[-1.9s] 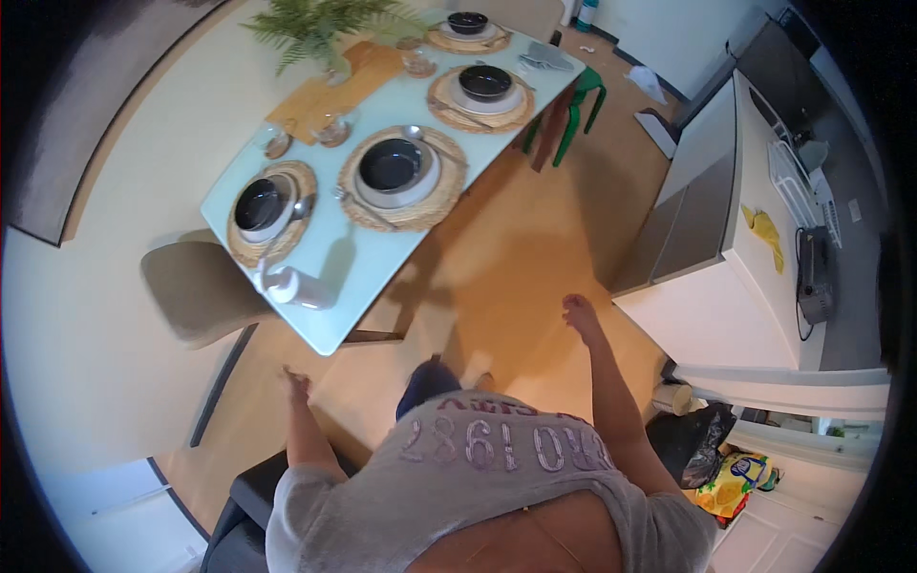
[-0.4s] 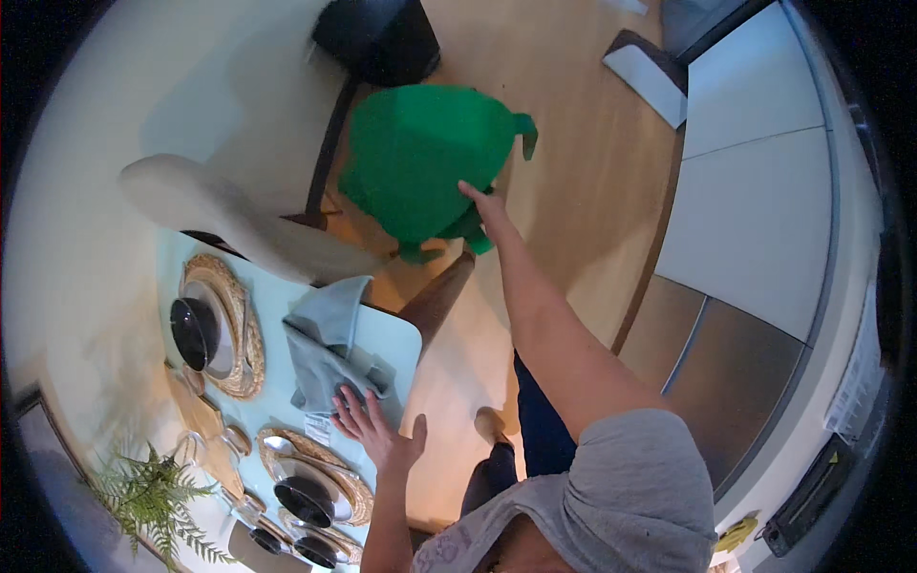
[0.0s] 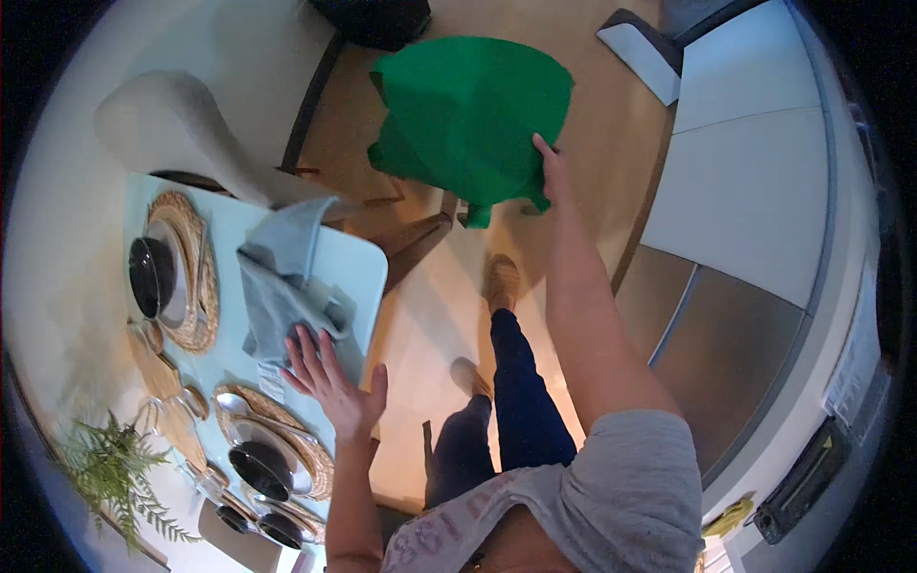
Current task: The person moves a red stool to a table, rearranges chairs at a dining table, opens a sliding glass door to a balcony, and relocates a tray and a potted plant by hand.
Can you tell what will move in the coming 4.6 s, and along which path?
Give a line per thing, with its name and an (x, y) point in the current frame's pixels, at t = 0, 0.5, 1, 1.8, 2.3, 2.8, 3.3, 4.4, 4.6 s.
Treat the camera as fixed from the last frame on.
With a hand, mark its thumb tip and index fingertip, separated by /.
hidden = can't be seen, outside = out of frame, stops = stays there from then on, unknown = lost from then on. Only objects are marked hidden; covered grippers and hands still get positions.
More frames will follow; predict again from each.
green stool: (476, 117) (552, 284) (508, 419) (485, 527) (402, 563) (356, 469) (345, 454) (357, 478) (357, 478)
green stool: (408, 155) (479, 263) (482, 348) (486, 418) (486, 418) (486, 418) (511, 369) (374, 379) (374, 379)
left hand: (378, 363)/(319, 332) (416, 379)/(385, 362) (470, 410)/(485, 400) (486, 511)/(476, 492) (441, 544)/(437, 536) (354, 469)/(352, 459) (361, 459)/(368, 452) (426, 476)/(396, 474) (458, 485)/(440, 472)
right hand: (532, 139)/(535, 137) (573, 302)/(569, 289) (519, 439)/(516, 430) (582, 481)/(582, 455) (467, 521)/(477, 510) (380, 440)/(386, 430) (542, 389)/(562, 371) (471, 452)/(472, 450) (516, 453)/(510, 454)

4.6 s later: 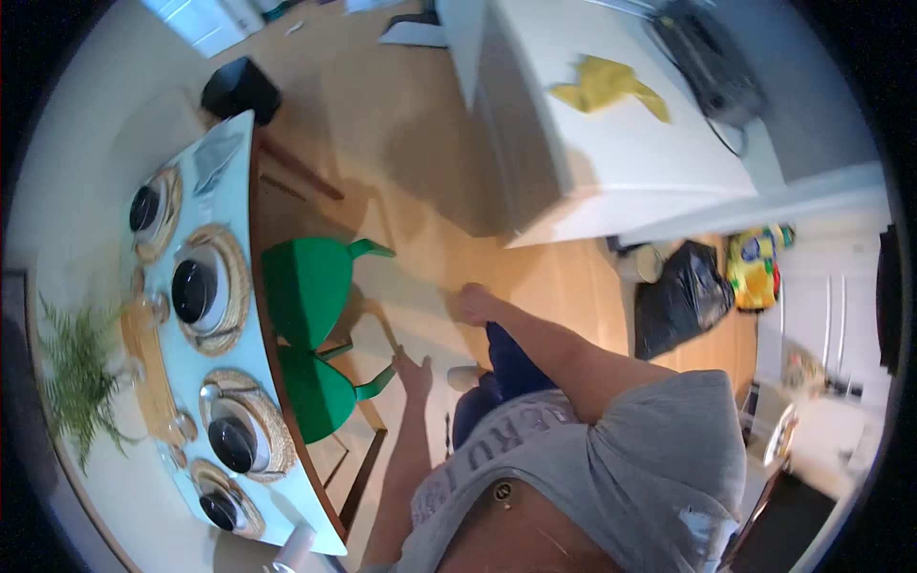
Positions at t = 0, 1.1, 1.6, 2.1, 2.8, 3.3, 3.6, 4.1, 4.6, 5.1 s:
beige dining chair: hidden hidden (161, 140) (161, 140) (163, 148) (171, 180) stops
left hand: (425, 361)/(394, 349) (385, 388)/(381, 386) (337, 271)/(331, 272) (259, 120)/(269, 118) (195, 143)/(196, 142) (240, 134)/(245, 125) (228, 120)/(233, 120) (221, 39)/(224, 41) (207, 40)/(211, 41) (180, 55)/(182, 56)
right hand: (455, 292)/(455, 300) (418, 142)/(421, 136) (417, 113)/(419, 117) (254, 85)/(258, 83) (175, 118)/(172, 110) (244, 50)/(254, 52) (256, 31)/(258, 34) outside (249, 2)/(253, 4) (233, 9)/(237, 9)

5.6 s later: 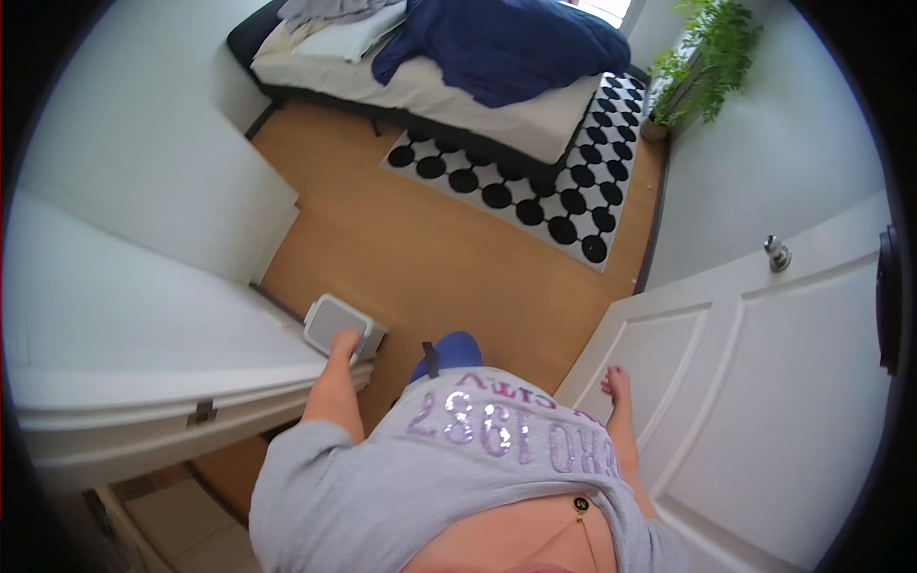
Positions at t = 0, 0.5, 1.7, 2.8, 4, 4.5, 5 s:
navy blue blanket: (502, 47) (502, 47) (502, 47) outside outside hidden hidden
left hand: (355, 339)/(354, 341) (446, 238)/(441, 245) (629, 65)/(628, 60) outside outside outside outside
right hand: (606, 365)/(604, 367) (604, 205)/(606, 205) (651, 69)/(651, 69) (631, 12)/(630, 15) outside outside outside

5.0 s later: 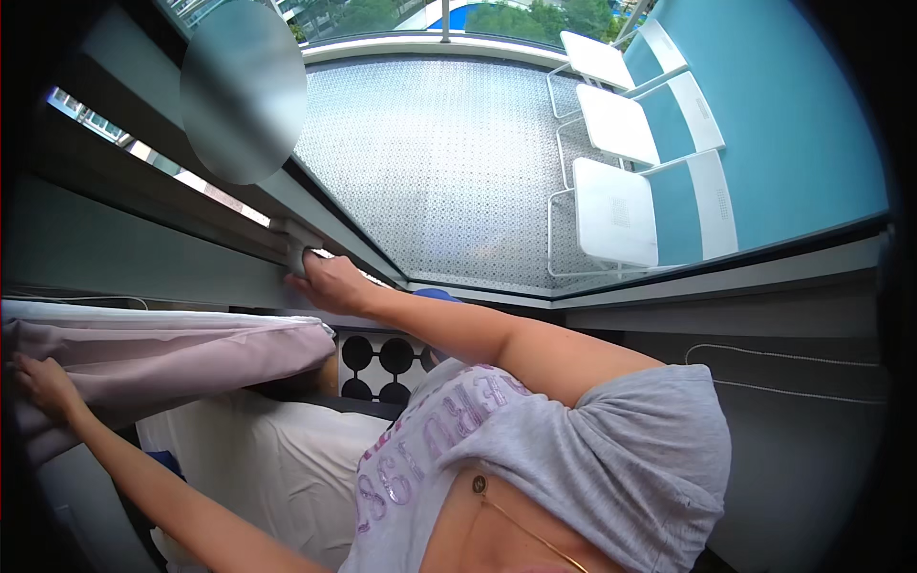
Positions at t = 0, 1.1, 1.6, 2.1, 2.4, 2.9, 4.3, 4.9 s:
mauve curtain: (165, 361) (344, 569) hidden hidden hidden hidden hidden hidden
gray-framed glass door: (516, 172) (544, 45) outside (540, 51) (521, 24) hidden hidden hidden
right hand: (292, 282)/(313, 269) (462, 22)/(477, 32) outside (501, 79)/(515, 78) (501, 79)/(511, 83) (361, 55)/(368, 56) (176, 138)/(180, 137) (179, 148)/(185, 150)

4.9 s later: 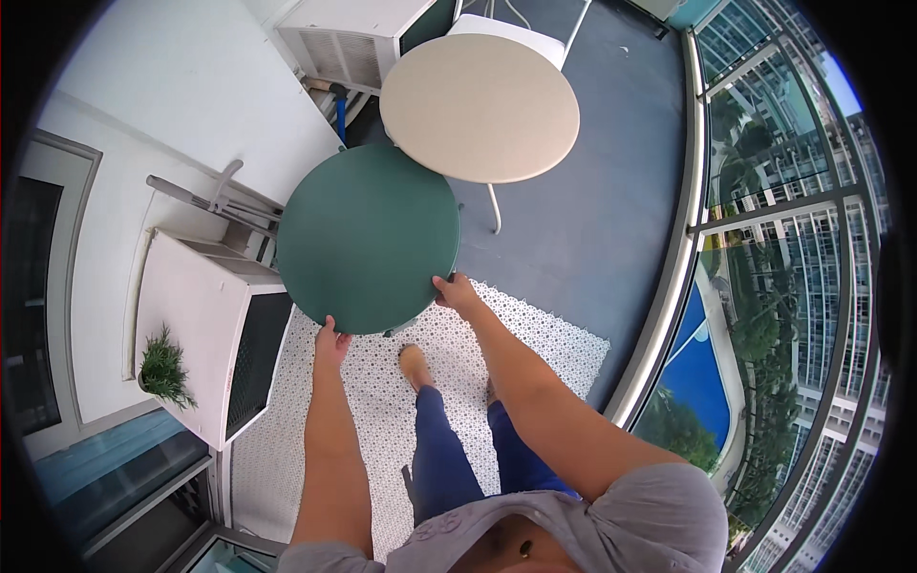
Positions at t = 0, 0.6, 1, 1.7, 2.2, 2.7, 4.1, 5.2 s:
round dark green tray tabletop: (367, 239) (368, 245) (372, 285) (367, 309) (285, 429) (236, 557) (374, 293) (392, 424)
dark green metal table frame: (376, 313) (376, 313) (376, 313) (376, 313) (376, 313) (376, 313) hidden (311, 416)
left hand: (327, 312)/(336, 313) (338, 317)/(342, 310) (351, 361)/(352, 355) (343, 396)/(326, 389) (313, 511)/(285, 498) outside (427, 387)/(424, 383) (381, 489)/(394, 479)
right hand: (433, 276)/(438, 278) (447, 218)/(468, 202) (458, 261)/(476, 253) (492, 248)/(496, 266) (277, 421)/(241, 366) (437, 320)/(447, 316) (473, 241)/(475, 228) (453, 299)/(469, 304)

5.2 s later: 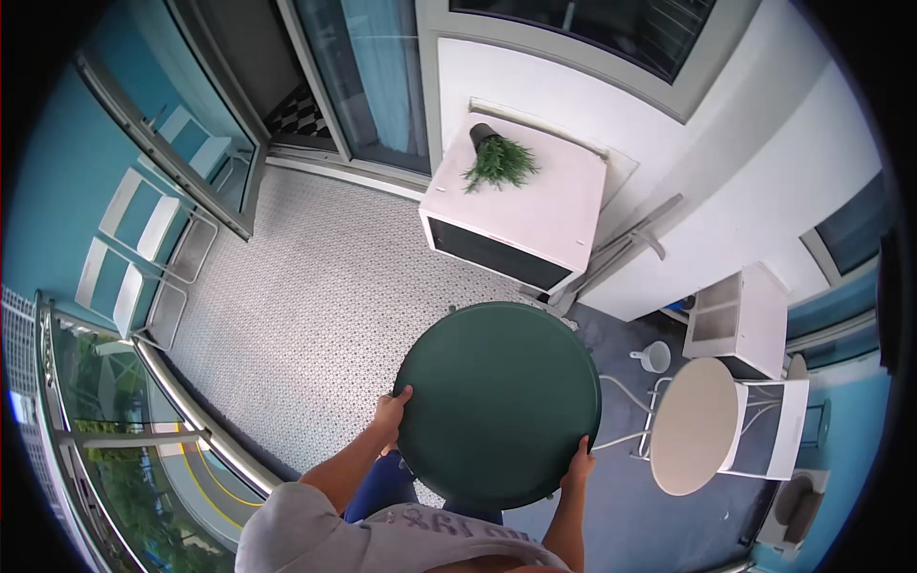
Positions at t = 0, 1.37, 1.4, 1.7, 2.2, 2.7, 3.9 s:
round dark green tray tabletop: (497, 404) (228, 133) (228, 128) (233, 87) (243, 56) (265, 31) outside
dark green metal table frame: (453, 309) (249, 62) (250, 59) (250, 28) (265, 7) outside hidden
left hand: (411, 388)/(412, 396) (185, 181)/(190, 184) (184, 174)/(190, 177) (188, 130)/(195, 129) (199, 92)/(205, 91) (223, 57)/(226, 57) outside
right hand: (587, 434)/(574, 443) (289, 102)/(293, 108) (289, 98)/(293, 105) (282, 70)/(286, 73) (290, 48)/(289, 50) (305, 28)/(307, 29) outside

